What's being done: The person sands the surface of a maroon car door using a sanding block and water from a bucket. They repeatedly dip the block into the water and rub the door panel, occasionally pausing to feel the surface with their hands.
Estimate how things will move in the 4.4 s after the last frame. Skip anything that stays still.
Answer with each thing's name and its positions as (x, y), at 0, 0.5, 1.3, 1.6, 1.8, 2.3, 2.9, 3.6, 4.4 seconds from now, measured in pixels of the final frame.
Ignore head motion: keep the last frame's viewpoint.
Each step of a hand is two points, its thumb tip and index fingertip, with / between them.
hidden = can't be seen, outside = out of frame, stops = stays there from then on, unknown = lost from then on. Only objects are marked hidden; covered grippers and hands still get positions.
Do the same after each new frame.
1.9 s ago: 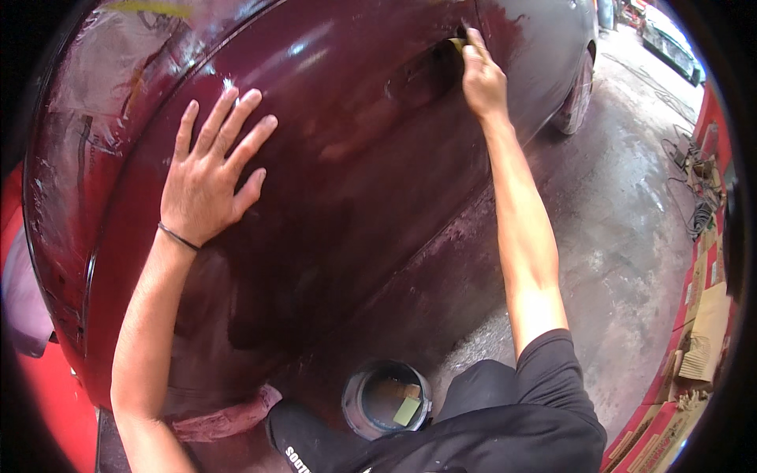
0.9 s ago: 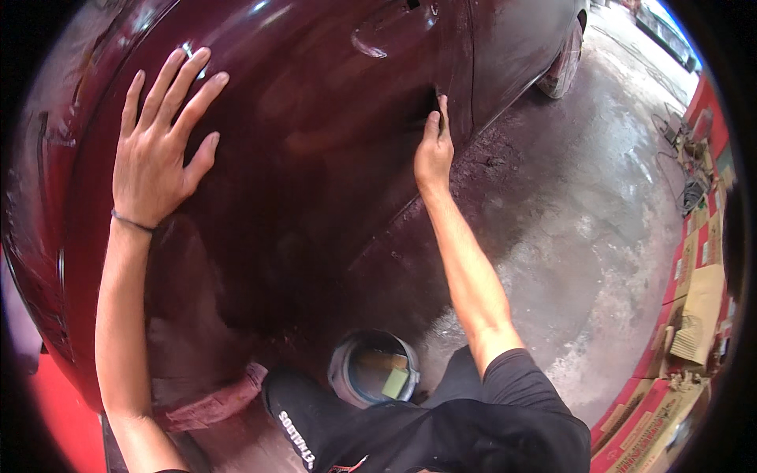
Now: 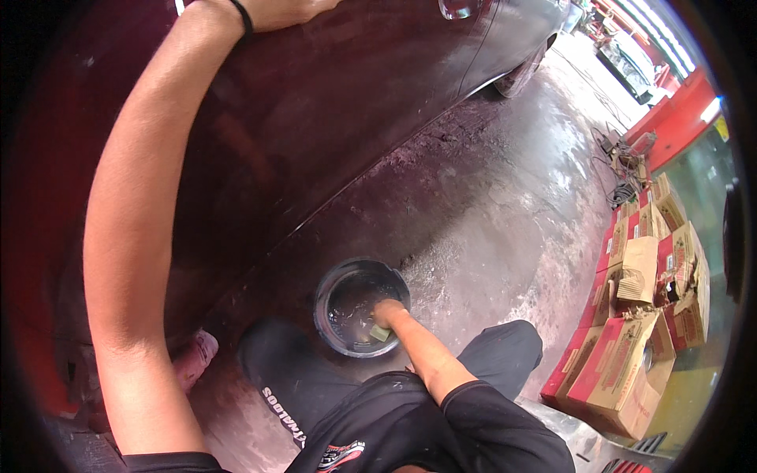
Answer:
yellow sanding block wrapped in dark sandpaper: hidden hidden (450, 23) (426, 32) (478, 17) (469, 28) (444, 47) (447, 142) hidden
left hand: outside outside outside outside outside outside outside outside (286, 10)/outside
right hand: (374, 317)/(379, 316) (399, 300)/(405, 302) (436, 27)/(456, 24) (402, 42)/(429, 28) (464, 19)/(479, 17) (452, 33)/(469, 29) (443, 50)/(454, 42) (454, 140)/(447, 143) (390, 305)/(390, 298)

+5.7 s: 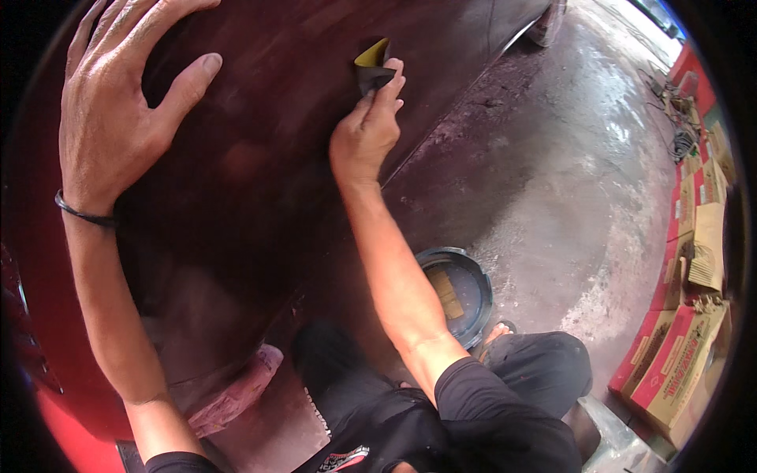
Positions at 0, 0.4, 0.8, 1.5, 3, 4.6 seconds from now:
yellow sanding block wrapped in dark sandpaper: (374, 67) (424, 123) (464, 165) (347, 152) (414, 140) (413, 119)
left hand: (186, 55)/(205, 0) (320, 65)/(301, 20) (445, 163)/(444, 162) (203, 32)/outside (165, 47)/outside (214, 24)/outside
right hand: (371, 96)/(393, 63) (432, 132)/(421, 122) (487, 164)/(461, 160) (321, 172)/(349, 138) (411, 134)/(425, 122) (390, 128)/(415, 113)

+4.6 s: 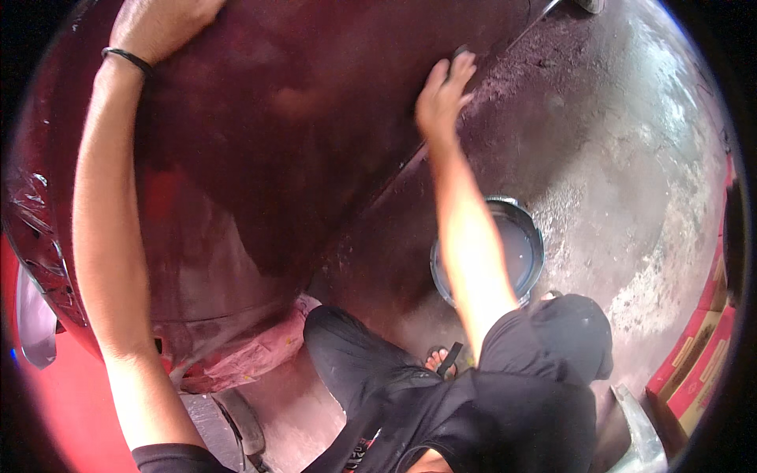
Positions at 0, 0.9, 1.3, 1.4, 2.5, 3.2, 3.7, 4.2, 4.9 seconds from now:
yellow sanding block wrapped in dark sandpaper: (459, 63) (386, 18) (382, 31) outside (464, 41) (363, 42) (472, 74) (416, 48) (291, 18)
right hand: (435, 69)/(461, 59) (361, 60)/(389, 23) (350, 70)/(382, 29) (419, 11)/outside (443, 52)/(467, 38) (318, 86)/(361, 41) (471, 79)/(463, 75) (494, 262)/(502, 245) (271, 75)/(293, 12)

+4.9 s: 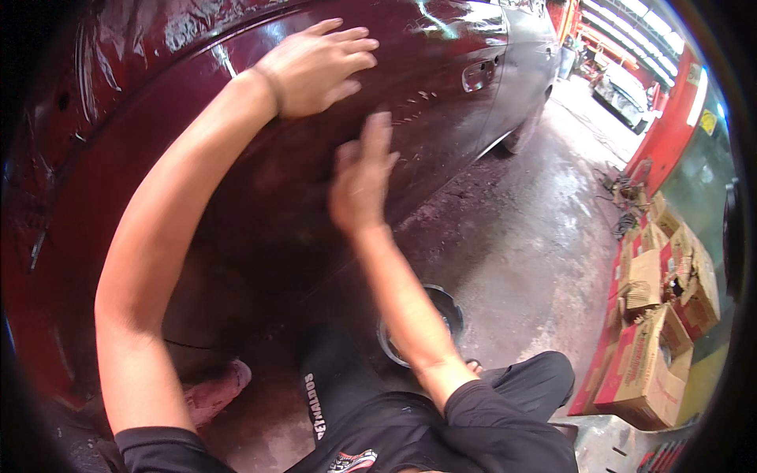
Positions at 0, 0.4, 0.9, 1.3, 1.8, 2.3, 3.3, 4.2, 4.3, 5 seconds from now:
yellow sanding block wrapped in dark sandpaper: (375, 130) (458, 94) (431, 124) (414, 259) (439, 239) (467, 213) (467, 232) (395, 148) (383, 158) (450, 142)
left hand: (348, 85)/(369, 62) (294, 114)/(329, 82) (336, 180)/(355, 154) (432, 437)/(442, 442) (334, 468)/outside (362, 251)/(374, 234) (415, 210)/(415, 198) (350, 84)/(382, 55) (349, 83)/(381, 55) (343, 80)/(377, 54)
right hand: (344, 158)/(375, 126) (445, 86)/(458, 84) (427, 127)/(444, 114) (410, 256)/(411, 261) (411, 348)/(414, 335) (477, 214)/(463, 202) (474, 224)/(462, 223) (369, 163)/(395, 142) (368, 166)/(394, 145) (441, 141)/(452, 133)

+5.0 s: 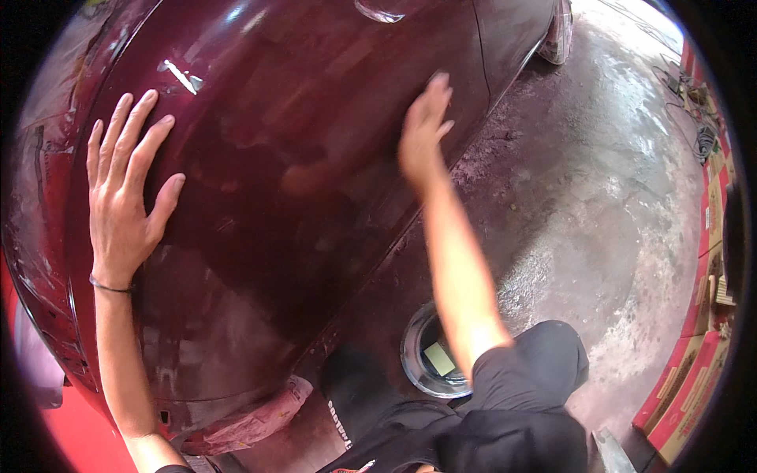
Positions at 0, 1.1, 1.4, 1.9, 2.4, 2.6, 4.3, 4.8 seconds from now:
yellow sanding block wrapped in dark sandpaper: (435, 90) (425, 119) (462, 89) (476, 92) (479, 112) (414, 196) (328, 270) (384, 161)
left hand: (166, 169)/(166, 114) (155, 169)/(157, 114) (152, 167)/(153, 113) (148, 171)/(149, 117) (139, 172)/(137, 117) (141, 174)/(136, 116) unknown
right hand: (418, 96)/(435, 75) (402, 143)/(424, 115) (450, 97)/(465, 81) (466, 93)/(476, 81) (473, 108)/(478, 99) (411, 189)/(428, 171) (311, 280)/(332, 249) (357, 186)/(383, 154)

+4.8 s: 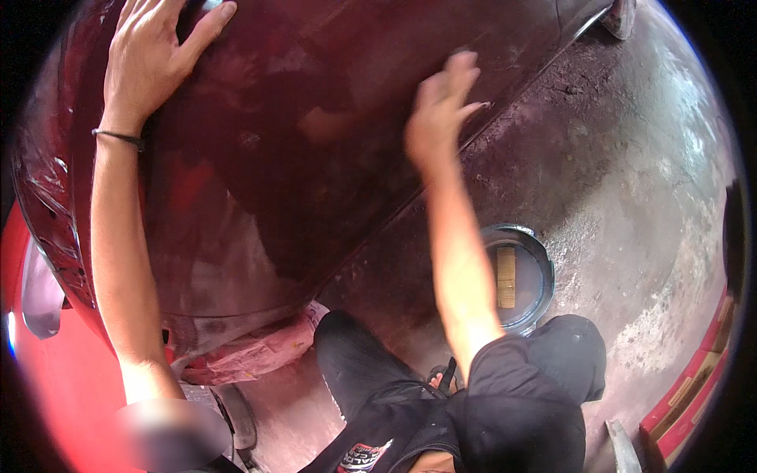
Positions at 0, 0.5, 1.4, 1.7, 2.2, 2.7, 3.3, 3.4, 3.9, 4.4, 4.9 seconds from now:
yellow sanding block wrapped in dark sandpaper: (459, 66) (465, 22) (497, 42) (459, 92) (536, 38) (545, 51) (549, 64) (525, 88) (423, 216) (495, 245) hidden
left hand: (219, 7)/outside outside (209, 7)/outside (212, 9)/outside (195, 20)/outside (182, 28)/outside (185, 26)/outside (192, 19)/outside (269, 20)/outside (494, 237)/(501, 231) (517, 277)/(510, 277)
right hand: (427, 85)/(457, 61) (431, 48)/(460, 24) (466, 58)/(488, 38) (435, 105)/(466, 79) (515, 47)/(530, 35) (534, 51)/(546, 44) (541, 64)/(547, 58) (516, 88)/(527, 81) (440, 208)/(428, 205) (499, 230)/(503, 234) (509, 276)/(518, 270)

